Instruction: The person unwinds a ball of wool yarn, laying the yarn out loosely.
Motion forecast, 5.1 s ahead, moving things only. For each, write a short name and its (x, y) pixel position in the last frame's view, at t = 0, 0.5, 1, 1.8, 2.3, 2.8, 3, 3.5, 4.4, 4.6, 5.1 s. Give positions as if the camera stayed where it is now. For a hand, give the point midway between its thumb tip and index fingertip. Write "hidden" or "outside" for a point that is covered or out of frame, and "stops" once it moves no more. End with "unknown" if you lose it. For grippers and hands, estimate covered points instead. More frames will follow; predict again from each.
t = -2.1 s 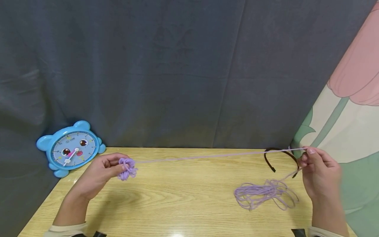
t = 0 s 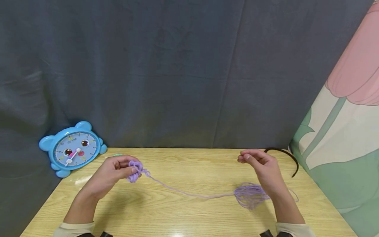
left hand: (143, 168) (145, 169) (146, 169) (146, 169) (144, 168) (142, 167) (142, 167) (143, 167) (140, 166) (139, 165) (136, 164)
right hand: (247, 155) (197, 165) (165, 178) (174, 181) (198, 170) (220, 163) (228, 159) (247, 153) (272, 146) (277, 146) (288, 145)

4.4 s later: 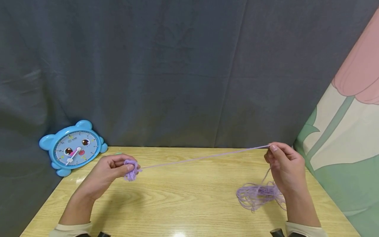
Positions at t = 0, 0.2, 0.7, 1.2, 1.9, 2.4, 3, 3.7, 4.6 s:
purple wool yarn: (131, 170) (130, 169) (129, 168) (126, 165) (120, 164) (117, 164) (116, 162) (125, 164) (130, 167)
left hand: (139, 166) (138, 165) (135, 164) (129, 161) (126, 159) (123, 159) (117, 155) (127, 159) (132, 161)
right hand: (275, 147) (280, 147) (293, 146) (295, 150) (314, 152) (332, 153) (347, 154) (325, 155) (206, 158)

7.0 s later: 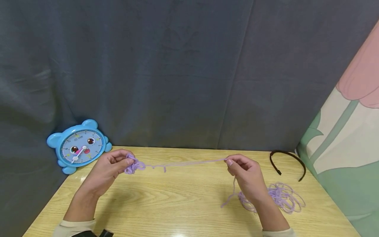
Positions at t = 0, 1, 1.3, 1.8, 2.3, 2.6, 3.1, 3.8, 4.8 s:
purple wool yarn: (134, 165) (132, 165) (132, 164) (130, 164) (131, 163) (131, 163) (132, 159) (132, 154) (133, 160)
left hand: (138, 160) (136, 160) (136, 159) (134, 158) (134, 159) (133, 158) (131, 159) (129, 158) (132, 154)
right hand: (231, 162) (277, 151) (284, 152) (297, 155) (313, 156) (328, 157) (343, 158) stops

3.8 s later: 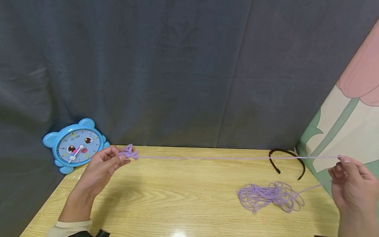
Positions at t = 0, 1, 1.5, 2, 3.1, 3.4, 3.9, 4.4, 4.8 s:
left hand: (126, 157) (130, 154) (125, 151) (119, 149) stops
right hand: (343, 157) (343, 158) (353, 161) (338, 165) (197, 167) (170, 167) (152, 173) (175, 170) (198, 165)

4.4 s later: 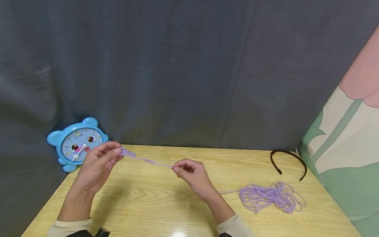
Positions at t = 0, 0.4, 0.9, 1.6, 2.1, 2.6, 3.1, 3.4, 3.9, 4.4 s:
purple wool yarn: (127, 153) (128, 153) (129, 152) (131, 150) (213, 154) (218, 154) (267, 196) (263, 197) (273, 196) (270, 197)
left hand: (124, 148) (125, 148) (125, 148) (126, 148) (125, 149) (125, 149) (139, 155) stops
right hand: (177, 170) (200, 165) (230, 161) (275, 149) (304, 148) (317, 159) (288, 172) (267, 166) (203, 162) (167, 155)

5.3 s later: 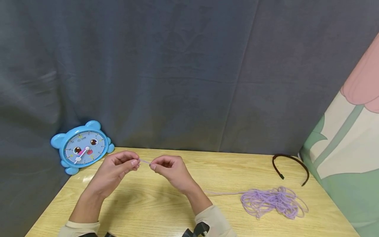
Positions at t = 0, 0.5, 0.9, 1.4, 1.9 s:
purple wool yarn: (272, 202) (272, 203) (277, 203) (259, 204) (258, 201)
left hand: (141, 160) (144, 166) (145, 167) stops
right hand: (155, 166) (181, 160) (207, 162) (243, 170) (267, 181)

